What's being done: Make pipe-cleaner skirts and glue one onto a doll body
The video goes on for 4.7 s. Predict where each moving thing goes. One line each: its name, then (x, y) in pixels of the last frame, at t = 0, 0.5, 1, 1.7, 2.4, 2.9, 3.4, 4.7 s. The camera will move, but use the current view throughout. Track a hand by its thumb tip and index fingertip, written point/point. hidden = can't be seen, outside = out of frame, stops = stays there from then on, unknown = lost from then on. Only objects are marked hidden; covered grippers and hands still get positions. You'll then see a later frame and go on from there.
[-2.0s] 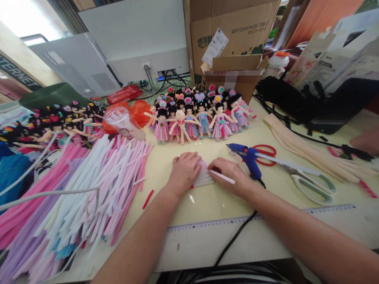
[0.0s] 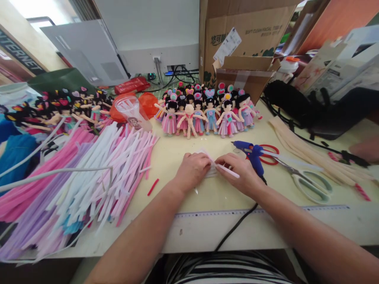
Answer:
blue hot glue gun: (253, 154) (253, 154) (249, 148) (247, 155) (240, 153) (241, 151) (240, 152) (237, 152)
pink and white pipe-cleaner skirt: (210, 167) (209, 166) (211, 164) (210, 162) (210, 165) (207, 157) (212, 164) (212, 165)
light pink pipe cleaner: (223, 168) (219, 173) (219, 172) (202, 162) (202, 175) (217, 181) (202, 174) (204, 178)
left hand: (209, 165)/(211, 167) (205, 176)/(206, 170) (210, 167)/(209, 167) (213, 163)/(214, 164) (210, 163)/(212, 167) (213, 168)/(217, 166) (211, 163)/(213, 165) (208, 162)/(211, 166)
right hand: (218, 166)/(217, 168) (246, 176)/(257, 183) (240, 154)/(243, 155) (242, 162)/(241, 165) (237, 161)/(230, 160) (237, 158)/(232, 160) (237, 160)/(231, 162) (232, 159)/(225, 158)

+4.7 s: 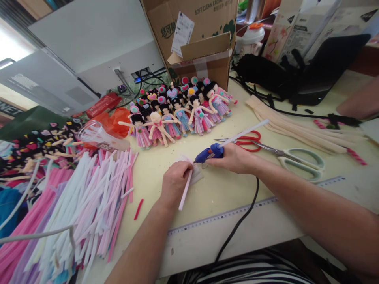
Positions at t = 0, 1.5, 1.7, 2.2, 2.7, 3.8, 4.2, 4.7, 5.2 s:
blue hot glue gun: (212, 152) (214, 155) (215, 155) (216, 156) (216, 157) (224, 149) (230, 150) stops
light pink pipe cleaner: (187, 187) (189, 187) (189, 188) (189, 187) (190, 187) (191, 187) (195, 185) (200, 182) (206, 173)
right hand: (208, 161)/(204, 161) (211, 164)/(209, 164) (212, 164)/(211, 165) (214, 166)/(212, 167) (214, 167)/(212, 168) (219, 161)/(222, 163) (238, 173)/(256, 177) (199, 180)/(192, 181) (201, 174)/(196, 174)

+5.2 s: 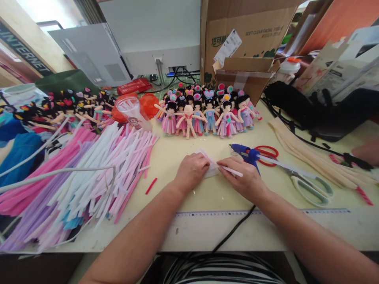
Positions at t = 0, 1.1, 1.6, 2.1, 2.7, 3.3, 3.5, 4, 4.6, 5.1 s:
light pink pipe cleaner: (226, 169) (224, 175) (225, 175) (226, 175) (225, 175) (224, 175) (225, 175) (225, 175) (225, 177) (220, 176)
left hand: (209, 167)/(209, 168) (209, 166)/(208, 169) (209, 166)/(208, 169) (209, 167)/(208, 167) (208, 167)/(212, 162) (208, 166)/(212, 163) (208, 166)/(213, 163) (209, 165)/(213, 164) (210, 171)/(216, 164) (210, 176)/(211, 172)
right hand: (222, 168)/(216, 167) (220, 173)/(216, 174) (219, 172)/(217, 175) (221, 171)/(217, 174) (220, 172)/(216, 175) (220, 172)/(216, 175) (220, 172)/(216, 175) (220, 172)/(217, 175) (220, 174)/(215, 171) (258, 182)/(266, 186)

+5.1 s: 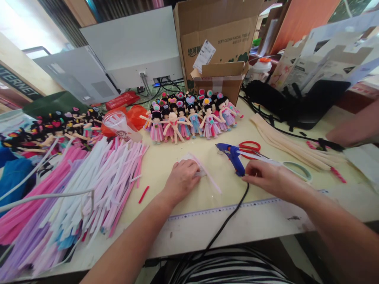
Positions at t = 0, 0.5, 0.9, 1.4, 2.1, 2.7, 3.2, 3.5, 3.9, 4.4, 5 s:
blue hot glue gun: (233, 154) (232, 152) (231, 151) (233, 149) (232, 155) (230, 157) (227, 157) stops
pink and white pipe-cleaner skirt: (197, 166) (192, 165) (191, 164) (191, 163) (193, 161) stops
light pink pipe cleaner: (208, 176) (209, 177) (208, 178) (207, 178) (207, 178) (197, 176) (195, 174) (196, 175) (195, 180) stops
left hand: (198, 177)/(199, 173) (199, 174)/(199, 176) (199, 174)/(201, 174) (198, 175)/(201, 174) (205, 171)/(202, 175) (203, 170)/(204, 171) (202, 170)/(203, 169) (202, 170)/(205, 167) (201, 168)/(202, 170) stops
right hand: (242, 176)/(250, 179) (226, 160)/(231, 156) (221, 158)/(226, 156) (227, 157)/(224, 156) (225, 161)/(231, 167) (223, 163)/(230, 170) (220, 163)/(228, 170) (219, 164)/(221, 170) (219, 164)/(219, 170) (218, 163)/(216, 167) (218, 163)/(216, 167)

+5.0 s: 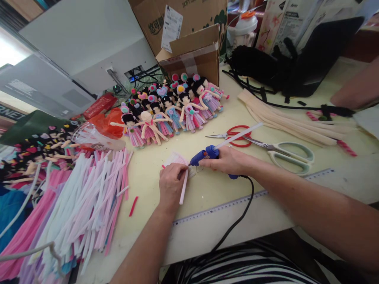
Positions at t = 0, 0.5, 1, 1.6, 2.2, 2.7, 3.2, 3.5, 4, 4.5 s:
blue hot glue gun: (207, 155) (207, 154) (208, 155) (208, 156) (208, 157) (209, 157) (209, 157) (209, 157) (217, 147) (225, 156)
light pink pipe cleaner: (185, 185) (184, 185) (185, 185) (188, 187) (190, 187) (189, 188) (189, 188) (189, 187) (190, 186) (194, 185)
right hand: (200, 163)/(201, 166) (200, 162)/(203, 166) (200, 164)/(204, 167) (201, 165)/(205, 169) (202, 165)/(209, 170) (203, 167)/(209, 170) (203, 168)/(208, 171) (203, 167)/(208, 171) (209, 157)/(218, 164) unknown

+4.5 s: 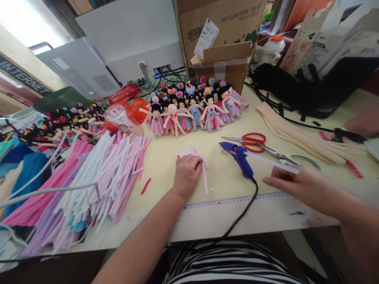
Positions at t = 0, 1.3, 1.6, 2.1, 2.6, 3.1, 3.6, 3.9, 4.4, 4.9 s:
pink and white pipe-cleaner skirt: (191, 155) (196, 160) (196, 163) (197, 161) (197, 160) (197, 161) (195, 159) (197, 162) (195, 163) (194, 161)
light pink pipe cleaner: (205, 177) (213, 183) stops
left hand: (200, 163)/(202, 164) (196, 163)/(201, 159) (194, 158)/(199, 156) (199, 159)/(201, 158) (202, 160)/(201, 159) (194, 164)/(202, 159) (198, 167)/(204, 161) (194, 163)/(202, 157) (189, 158)/(195, 152) (190, 163)/(190, 167)

